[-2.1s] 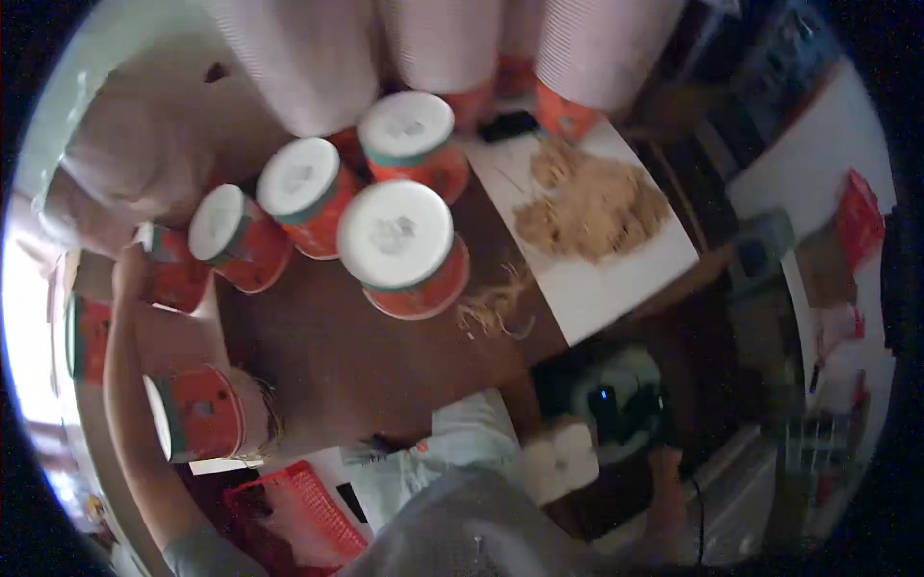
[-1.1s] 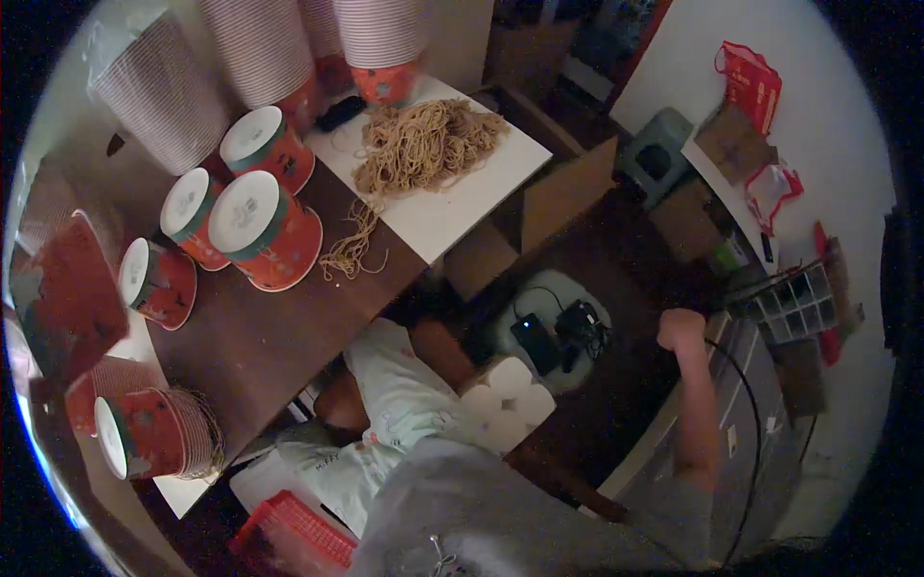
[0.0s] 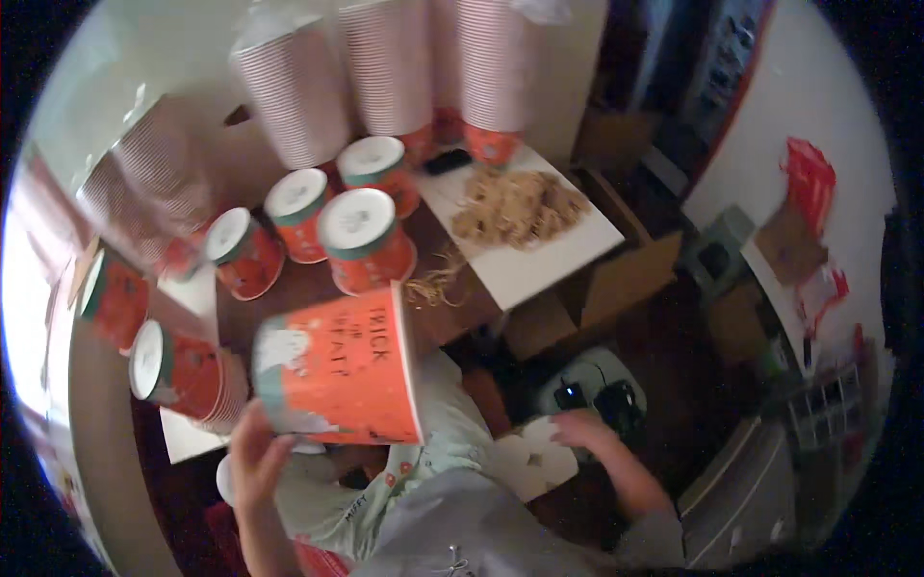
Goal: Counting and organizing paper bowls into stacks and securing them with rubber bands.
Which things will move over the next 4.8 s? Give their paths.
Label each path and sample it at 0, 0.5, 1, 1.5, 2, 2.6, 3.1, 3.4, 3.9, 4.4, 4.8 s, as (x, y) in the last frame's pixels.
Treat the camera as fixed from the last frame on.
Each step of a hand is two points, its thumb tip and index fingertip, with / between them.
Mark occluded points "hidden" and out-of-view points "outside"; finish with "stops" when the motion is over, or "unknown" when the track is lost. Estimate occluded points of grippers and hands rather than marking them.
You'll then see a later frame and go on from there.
orange Halloween paper bucket: (341, 369) (389, 408) (362, 400) (338, 364) (345, 365) (252, 451) (268, 436) (275, 437) (276, 388) (248, 384) (248, 381)
left hand: (289, 436)/(278, 425) (320, 451)/(323, 447) (336, 449)/(335, 433) (317, 429)/(308, 411) (277, 407)/(272, 401) (249, 403)/(274, 396) (265, 394)/(288, 382) (280, 365)/(304, 349) (272, 390)/(294, 374) (275, 359)/(298, 333) (280, 361)/(299, 338)
right hand: (554, 437)/(553, 424) (446, 384)/(422, 379) (365, 409)/(344, 352) (356, 417)/(330, 364) (383, 479)/(356, 459) (311, 362)/(300, 351) (307, 381)/(301, 370) (313, 381)/(311, 372) (307, 335)/(306, 323) (310, 354)/(300, 338) (313, 350)/(299, 340)

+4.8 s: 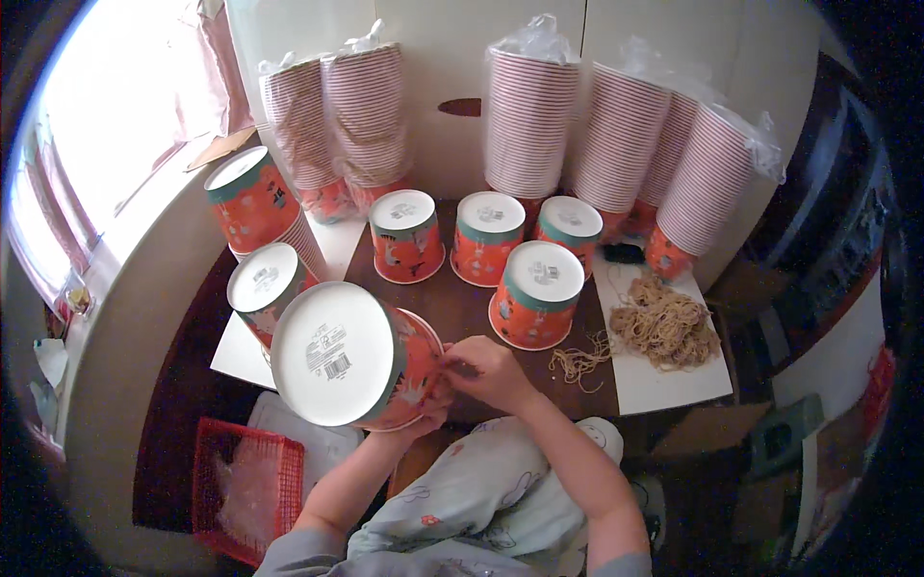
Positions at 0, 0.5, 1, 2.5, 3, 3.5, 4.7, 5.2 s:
orange Halloween paper bucket: (358, 358) (351, 370) (352, 362) (488, 354) stops
piece of tan twine: hidden hidden hidden (590, 311) (621, 273) (605, 279) (462, 327) (444, 332)
left hand: (409, 361)/(443, 353) (396, 361)/(438, 357) (381, 356)/(423, 345) (476, 319)/(474, 296) (596, 293)/(588, 291) (589, 295)/(590, 264) (477, 337)/(466, 326) (435, 335)/(438, 344)
right hand: (451, 370)/(446, 355) (444, 376)/(441, 362) (457, 349)/(460, 342) (593, 291)/(597, 291) (647, 253)/(652, 252) (620, 271)/(624, 258) (471, 293)/(456, 294) (452, 331)/(451, 339)

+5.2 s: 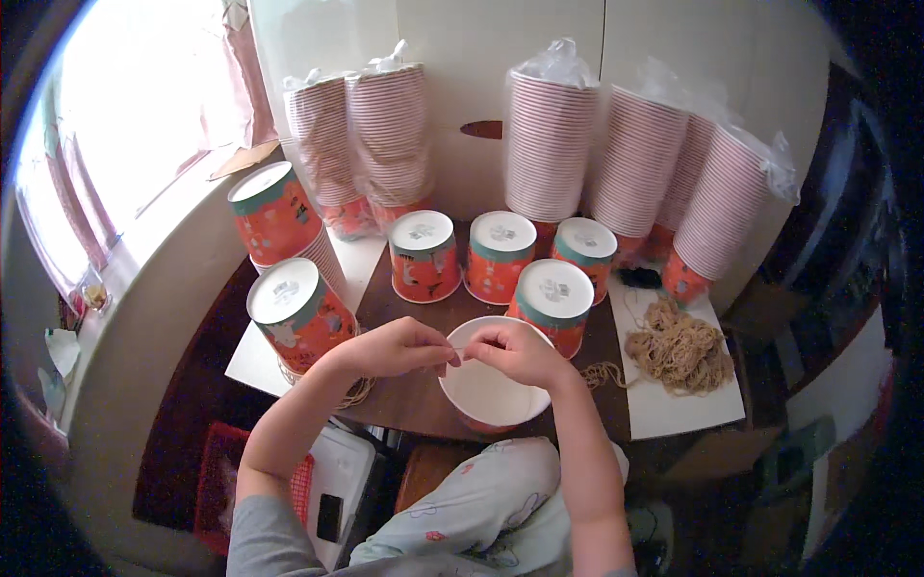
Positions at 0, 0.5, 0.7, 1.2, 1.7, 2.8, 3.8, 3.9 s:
left hand: (451, 355)/(454, 364) (442, 358)/(440, 356) (446, 355)/(444, 345) (443, 359)/(437, 347) (433, 356)/(440, 350) (423, 352)/(424, 350) (455, 345)/(458, 346) (451, 342)/(454, 344)
right hand: (468, 352)/(467, 359) (475, 350)/(475, 354) (455, 350)/(451, 345) (452, 353)/(452, 348) (453, 354)/(455, 351) (451, 359)/(456, 350) (480, 338)/(471, 338) (468, 346)/(462, 342)

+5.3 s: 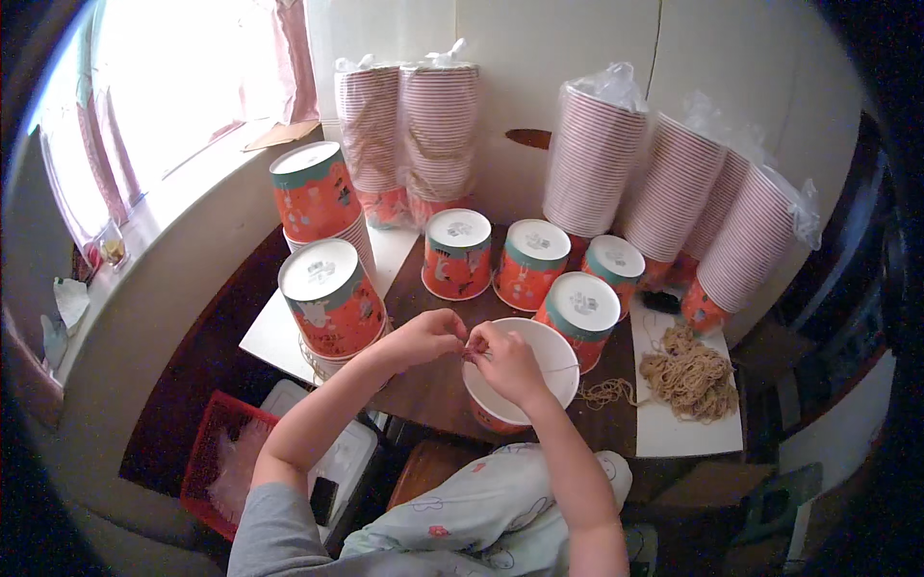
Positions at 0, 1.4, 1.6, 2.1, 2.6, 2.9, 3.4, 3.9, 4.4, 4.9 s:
left hand: (461, 345)/(463, 338) (460, 353)/(460, 345) (461, 354)/(462, 350) (459, 349)/(457, 335) (457, 347)/(459, 337) (453, 361)/(460, 351) (454, 344)/(449, 345) (462, 359)/(461, 348) (465, 352)/(462, 352) (463, 349)/(463, 349)

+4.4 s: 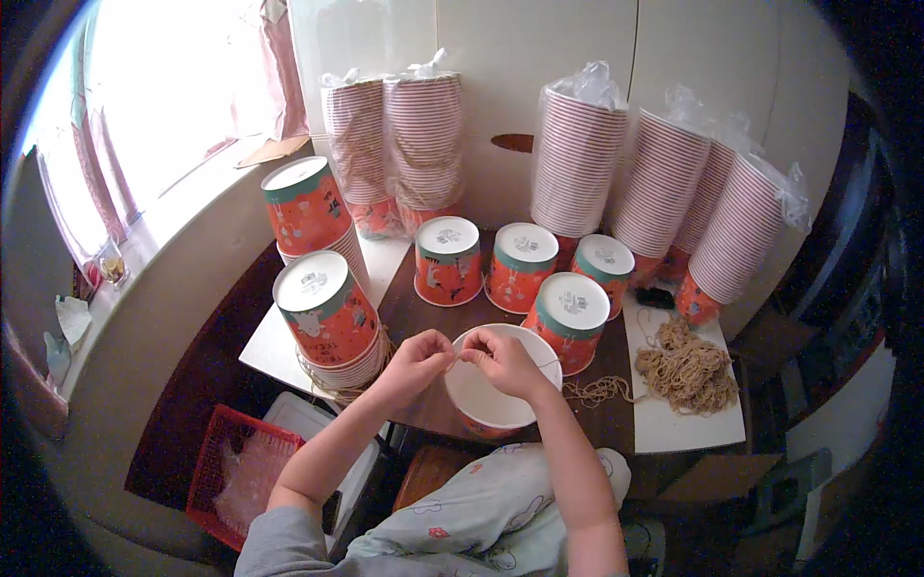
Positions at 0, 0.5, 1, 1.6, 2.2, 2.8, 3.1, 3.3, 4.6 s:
orange Halloween paper bucket: (501, 382) (501, 382) (501, 382) (501, 382) (501, 382) (501, 382) (492, 387) (491, 388) (535, 380)
piece of tan twine: (459, 359) (462, 356) (463, 361) (464, 352) (473, 372) (484, 358) (501, 349) (549, 340) (518, 341)
left hand: (455, 355)/(453, 356) (453, 352)/(454, 352) (460, 369)/(455, 352) (438, 367)/(434, 357) (433, 375)/(433, 365) (431, 377)/(427, 374) (431, 379)/(429, 376) (429, 379)/(427, 376) (493, 382)/(492, 355)
right hand: (464, 353)/(466, 350) (468, 351)/(470, 351) (466, 355)/(468, 352) (470, 334)/(486, 329) (456, 351)/(470, 342) (484, 333)/(492, 329) (507, 321)/(514, 316) (577, 315)/(574, 305) (522, 334)/(519, 335)

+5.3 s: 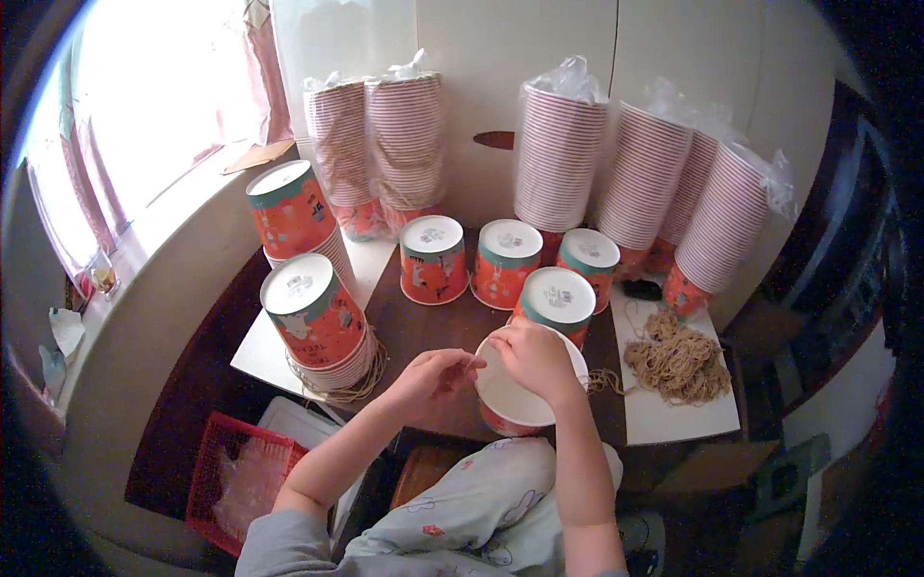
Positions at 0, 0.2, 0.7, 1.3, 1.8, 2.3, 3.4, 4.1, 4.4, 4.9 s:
piece of tan twine: (489, 353) (487, 355) (476, 351) (481, 354) (480, 356) (480, 354) (477, 355) (489, 345) (489, 339) (533, 361)
left hand: (462, 356)/(479, 361) (468, 366)/(480, 373) (470, 359)/(465, 353) (474, 355)/(467, 349) (465, 360)/(475, 355) (467, 361)/(477, 355) (435, 318)/(433, 323) (484, 346)/(485, 348) (476, 338)/(474, 341) (468, 351)/(465, 346)
right hand: (498, 343)/(496, 342) (499, 341)/(496, 342) (480, 357)/(477, 333) (484, 352)/(487, 348) (489, 356)/(491, 356) (487, 356)/(491, 355) (501, 352)/(502, 342) (497, 348)/(493, 346) (504, 338)/(507, 336) (461, 382)/(467, 379)

